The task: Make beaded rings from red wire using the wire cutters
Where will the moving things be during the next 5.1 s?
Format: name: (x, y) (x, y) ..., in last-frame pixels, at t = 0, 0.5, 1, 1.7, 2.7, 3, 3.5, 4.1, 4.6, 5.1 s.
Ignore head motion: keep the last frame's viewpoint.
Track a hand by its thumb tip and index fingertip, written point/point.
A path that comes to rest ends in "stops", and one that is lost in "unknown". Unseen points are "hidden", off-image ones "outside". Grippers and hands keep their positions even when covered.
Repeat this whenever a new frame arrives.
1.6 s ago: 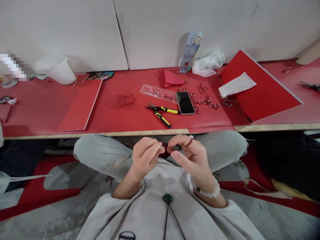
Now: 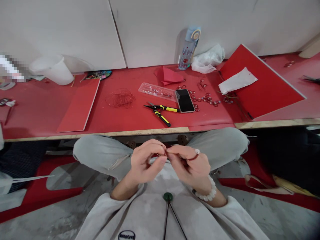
red wire with beaded ring in progress: (166, 153) (170, 158) (167, 151) (163, 146) (167, 144) (167, 144) (165, 142) (170, 147) (170, 146) (171, 153)
left hand: (166, 157)/(166, 160) (167, 158)/(169, 161) (166, 151)/(168, 152) (162, 143)/(163, 147) (167, 145)/(166, 150) (167, 143)/(164, 148) (165, 144)/(162, 146) (165, 150)/(171, 149) (169, 150)/(170, 147) (170, 154)/(172, 153)
right hand: (171, 152)/(165, 156) (178, 161)/(169, 164) (181, 161)/(166, 152) (181, 133)/(186, 125) (165, 131)/(167, 142) (173, 138)/(172, 133) (170, 140)/(163, 140) (168, 146)/(171, 149) (171, 145)/(174, 148) (171, 152)/(176, 154)

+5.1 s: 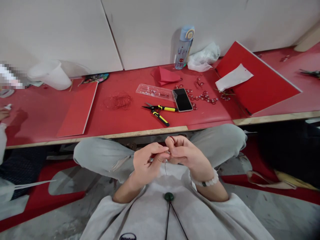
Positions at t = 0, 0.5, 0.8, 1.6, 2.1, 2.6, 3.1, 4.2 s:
red wire with beaded ring in progress: (169, 153) (158, 142) (167, 144) (168, 143) (163, 138) (159, 138) (161, 143) (160, 154)
left hand: (168, 153)/(169, 153) (155, 141)/(153, 142) (167, 148)/(166, 147) (166, 146)/(169, 144) (161, 141)/(162, 139) (156, 141)/(158, 138) (157, 144)/(162, 140) (160, 160)/(156, 155)
right hand: (168, 152)/(174, 154) (178, 137)/(180, 149) (169, 119)/(175, 131) (173, 107)/(174, 117) (169, 115)/(168, 126) (160, 141)/(162, 129) (165, 151)/(163, 156) (170, 166)/(163, 158)

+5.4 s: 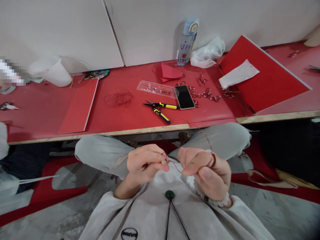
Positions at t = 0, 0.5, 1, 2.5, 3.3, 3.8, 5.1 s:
left hand: (170, 173)/(169, 165) (171, 171)/(169, 166) (174, 169)/(170, 172) (171, 163)/(178, 164) (170, 163)/(169, 168) (171, 168)/(168, 171) (170, 160)/(176, 157)

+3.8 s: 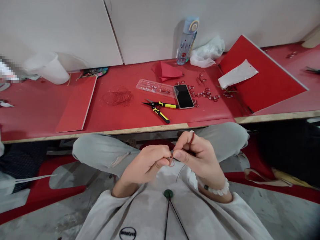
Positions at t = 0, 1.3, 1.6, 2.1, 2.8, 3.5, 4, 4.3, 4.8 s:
red wire with beaded ring in progress: (171, 158) (170, 157) (172, 157) (165, 150) (168, 151) (162, 150) (164, 148) (164, 148) (158, 141)
left hand: (170, 168)/(167, 171) (169, 160)/(175, 156) (171, 160)/(176, 156) (163, 154)/(166, 150) (168, 157)/(174, 152) (162, 158)/(164, 152) (162, 154)/(162, 148) (161, 150)/(168, 150) (152, 141)/(155, 139)
right hand: (171, 154)/(178, 156) (165, 159)/(171, 156) (178, 131)/(182, 141) (181, 126)/(190, 151) (189, 111)/(177, 140) (179, 133)/(164, 120) (165, 168)/(156, 127) (160, 152)/(154, 141) (210, 222)/(190, 211)

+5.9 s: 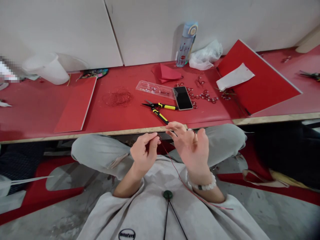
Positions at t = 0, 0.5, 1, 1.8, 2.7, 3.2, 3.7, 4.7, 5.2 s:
red wire with beaded ring in progress: (161, 141) (161, 141) (160, 141) (165, 143) (170, 147) (168, 150) (166, 148) (174, 151) (174, 152)
left hand: (156, 138)/(158, 135) (156, 138)/(158, 135) (156, 137)/(158, 135) (161, 140)/(165, 138) (167, 149)/(165, 147) (172, 154)/(170, 152) (167, 148)/(165, 148) (171, 151)/(176, 156) (168, 152)/(176, 154)
right hand: (201, 128)/(187, 153) (174, 139)/(171, 124) (191, 129)/(170, 143) (169, 153)/(169, 154) (184, 151)/(187, 150) unknown

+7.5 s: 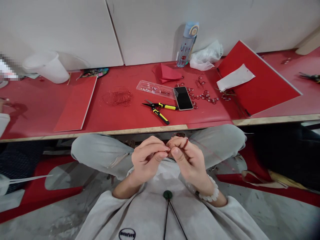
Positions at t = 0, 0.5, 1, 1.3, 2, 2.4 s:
red wire with beaded ring in progress: (167, 149) (166, 145) (167, 145) (166, 143) (168, 146) (162, 142)
left hand: (168, 152)/(171, 151) (169, 151)/(168, 148) (169, 150)/(169, 149) (169, 150)/(169, 150) (168, 147)/(169, 150) (159, 145)/(159, 146)
right hand: (170, 146)/(170, 157) (171, 146)/(164, 144) (170, 146)/(166, 148) (170, 146)/(165, 144) (169, 143)/(168, 152) (165, 144)/(160, 135)

